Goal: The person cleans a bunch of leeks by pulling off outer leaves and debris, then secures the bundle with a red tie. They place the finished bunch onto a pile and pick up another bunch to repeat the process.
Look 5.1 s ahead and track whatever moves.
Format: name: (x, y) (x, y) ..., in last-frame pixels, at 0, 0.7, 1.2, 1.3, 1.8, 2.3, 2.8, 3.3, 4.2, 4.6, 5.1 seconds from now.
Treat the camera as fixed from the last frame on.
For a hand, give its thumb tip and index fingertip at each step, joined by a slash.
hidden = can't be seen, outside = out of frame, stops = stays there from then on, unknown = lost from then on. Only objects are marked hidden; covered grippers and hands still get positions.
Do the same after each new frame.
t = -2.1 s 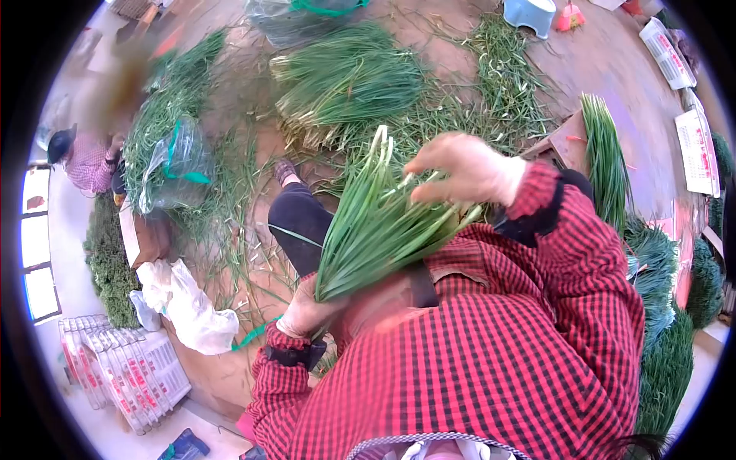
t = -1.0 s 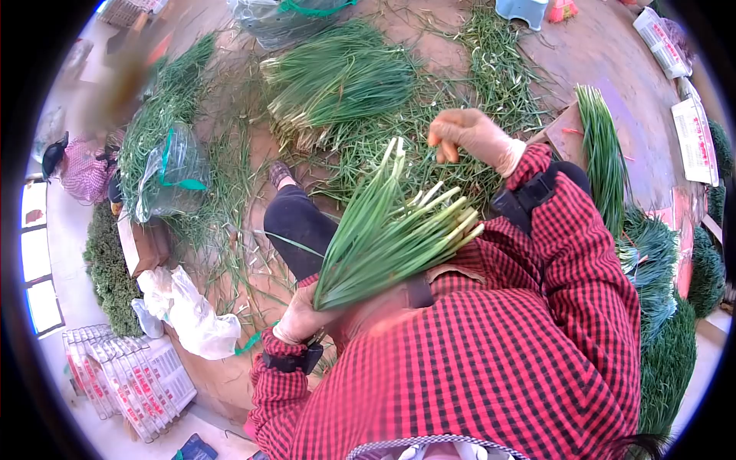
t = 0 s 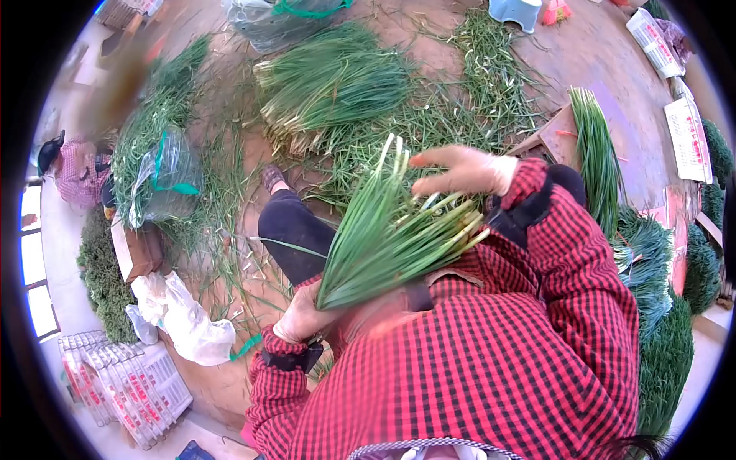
bunch of green leeks: (379, 239) (345, 221) (343, 218) (342, 217) (346, 221) (351, 225) (351, 226) (355, 230) (368, 242) (329, 224) (322, 212)
left hand: (352, 309)/(351, 280) (336, 301)/(334, 272) (337, 298)/(334, 277) (337, 297)/(335, 279) (335, 300)/(332, 280) (333, 302)/(329, 281) (328, 298)/(325, 276) (327, 294)/(324, 274) (338, 302)/(332, 269) (317, 294)/(317, 273) (307, 284)/(333, 281)
right hand: (418, 189)/(415, 163) (454, 115)/(459, 106) (413, 180)/(414, 174) (413, 180)/(413, 175) (500, 79)/(504, 68) (467, 118)/(462, 111) (415, 190)/(413, 175) (404, 213)/(402, 199) (448, 222)/(443, 215) (504, 146)/(506, 116) (345, 184)/(362, 153)

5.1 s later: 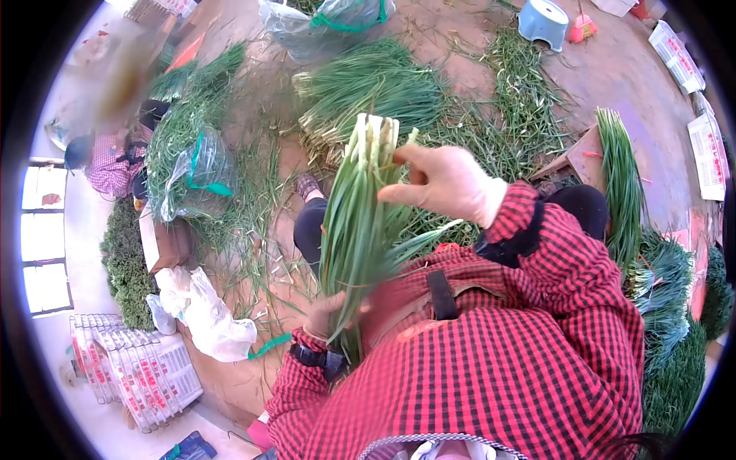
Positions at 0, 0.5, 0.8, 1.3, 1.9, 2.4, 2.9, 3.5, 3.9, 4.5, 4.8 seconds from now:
bunch of green leeks: (359, 221) (363, 221) (375, 224) (361, 222) (363, 220) (369, 221) (363, 220) (374, 227) (379, 224) (340, 215) (339, 211)
left hand: (340, 288)/(364, 287) (349, 289)/(368, 286) (343, 297)/(371, 299) (329, 297)/(355, 315) (331, 298)/(366, 295) (330, 297)/(363, 305) (332, 299)/(369, 290) (335, 301)/(357, 316) (339, 307)/(373, 289) (320, 291)/(348, 263) (317, 290)/(349, 268)
right hand: (386, 195)/(401, 168) (413, 162)/(417, 157) (496, 121)/(498, 117) (426, 138)/(420, 121) (411, 201)/(415, 189) (503, 75)/(499, 65) (391, 152)/(391, 158) (405, 145)/(396, 128) (404, 152)/(396, 140) (457, 120)/(464, 92) (386, 240)/(383, 233)

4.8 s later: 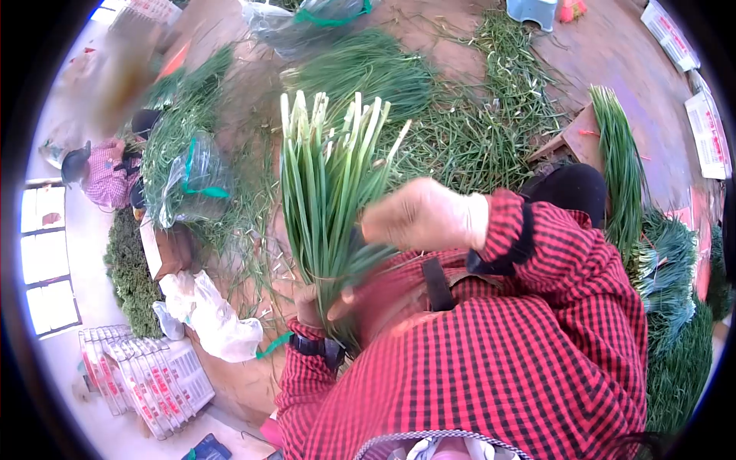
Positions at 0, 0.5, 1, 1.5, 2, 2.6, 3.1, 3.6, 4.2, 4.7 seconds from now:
bunch of green leeks: (329, 205) (361, 204) (381, 214) (370, 210) (365, 206) (325, 168) (469, 72) (521, 92) (490, 110) (485, 117)
left hand: (311, 286)/(343, 261) (334, 301)/(358, 292) (352, 303)/(366, 285) (338, 304)/(360, 293) (338, 290)/(362, 288) (320, 259)/(334, 244) (459, 178)/(435, 124) (349, 103)/(353, 86) (279, 113)/(298, 114) (372, 134)/(377, 116)
right hand: (373, 231)/(370, 224) (417, 149)/(397, 111) (457, 156)/(459, 151) (487, 82)/(475, 73) (400, 176)/(390, 157) (458, 200)/(461, 169) (441, 121)/(429, 101) (543, 161)/(508, 113) (523, 198)/(492, 123) (508, 194)/(484, 139)

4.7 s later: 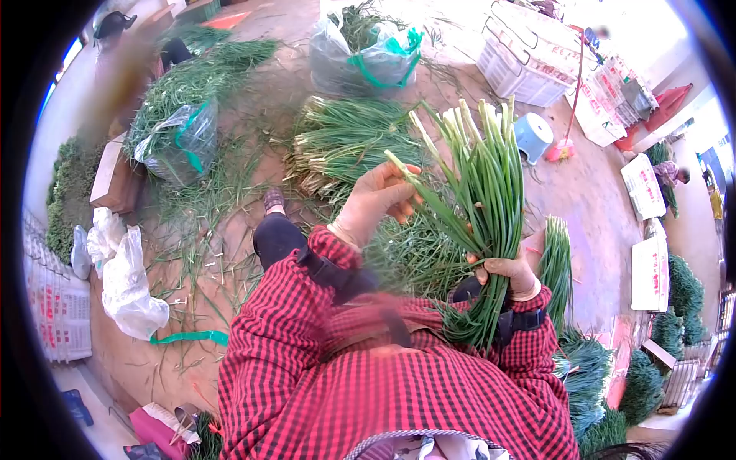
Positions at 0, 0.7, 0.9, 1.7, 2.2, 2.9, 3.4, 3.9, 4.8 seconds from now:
bunch of green leeks: (488, 207) (495, 217) (475, 217) (475, 218) (495, 204) (422, 263) (404, 226) (377, 202) (401, 235)
left hand: (410, 185)/(415, 175) (350, 162)/(324, 111) (399, 155)/(386, 98) (416, 171)/(420, 172) (392, 240)/(380, 192) (411, 198)/(424, 187) (366, 124)/(381, 125) (353, 113)/(358, 114) (368, 149)/(370, 144)
right hand: (486, 261)/(479, 222) (501, 280)/(490, 227) (488, 293)/(470, 239) (485, 284)/(471, 249) (488, 265)/(481, 227) (444, 222)/(456, 173) (430, 227)/(416, 199) (455, 211)/(451, 179) (468, 211)/(471, 179)

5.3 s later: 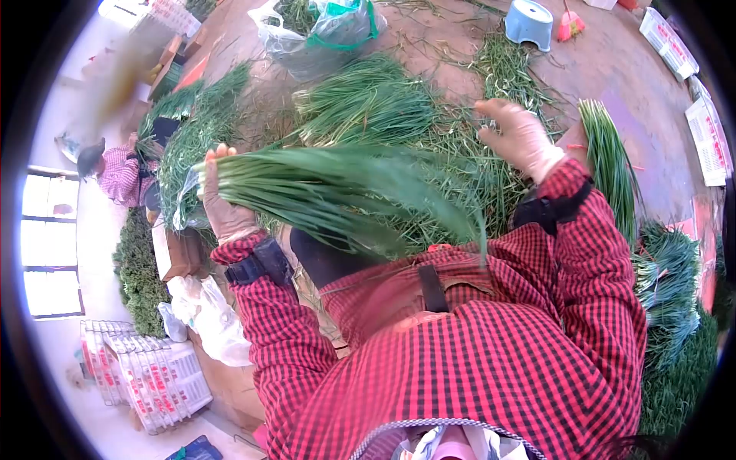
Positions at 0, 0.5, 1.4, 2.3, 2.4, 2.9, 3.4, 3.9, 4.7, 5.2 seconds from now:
bunch of green leeks: (328, 193) (348, 150) (591, 142) (462, 126) (433, 125) (382, 124) (333, 114) (472, 118) (624, 157) (655, 163)
left hand: (210, 162)/(214, 149) (264, 125)/(267, 116) (400, 145)/(401, 144) (440, 67)/(443, 70) (400, 52)/(408, 54) (308, 50)/(323, 47) (215, 76)/(235, 67) (405, 19)/(415, 21) (466, 131)/(483, 159) (540, 134)/(537, 144)
right hand: (484, 132)/(477, 105) (380, 178)/(386, 73) (665, 139)/(662, 129) (441, 156)/(420, 136) (445, 158)/(430, 143) (474, 97)/(467, 67) (526, 159)/(528, 159) (428, 114)/(415, 42) (682, 158)/(675, 150) (644, 139)/(651, 131)

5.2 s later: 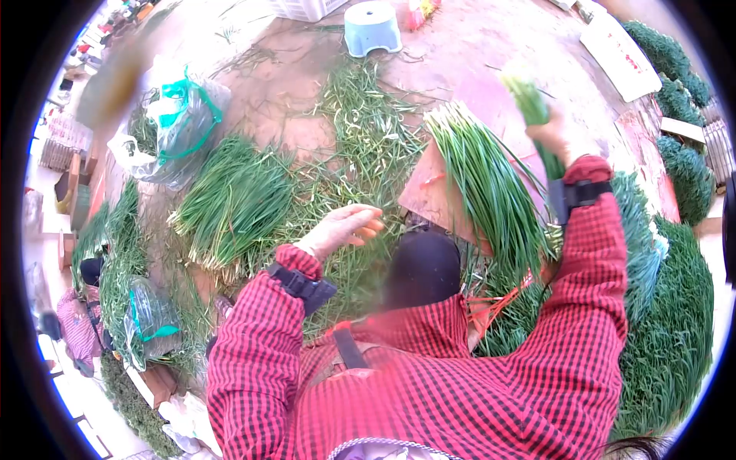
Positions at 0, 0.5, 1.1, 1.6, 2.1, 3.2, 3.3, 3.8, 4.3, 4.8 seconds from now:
bunch of green leeks: (550, 155) (498, 188) (500, 163) stops
bunch of green leeks: hidden hidden (216, 246) (210, 250) (189, 224) (288, 208) (295, 229) (207, 300) (194, 385) (227, 402)
left hand: (370, 211)/(379, 213) (269, 251)/(278, 254) (223, 276)/(226, 273) (208, 262)/(212, 254) (208, 234)/(186, 224) (273, 199)/(290, 188) (291, 203)/(301, 203) (249, 358)/(248, 321) (228, 405)/(245, 394) (257, 420)/(268, 401)
right hand: (528, 127)/(536, 109) (480, 134)/(486, 105) (223, 254)/(206, 241) (226, 251)/(215, 239) (190, 242)/(183, 223) (282, 216)/(291, 202) (287, 241)/(292, 224) (215, 225)/(212, 225) (273, 165)/(272, 163) (252, 378)/(239, 373)

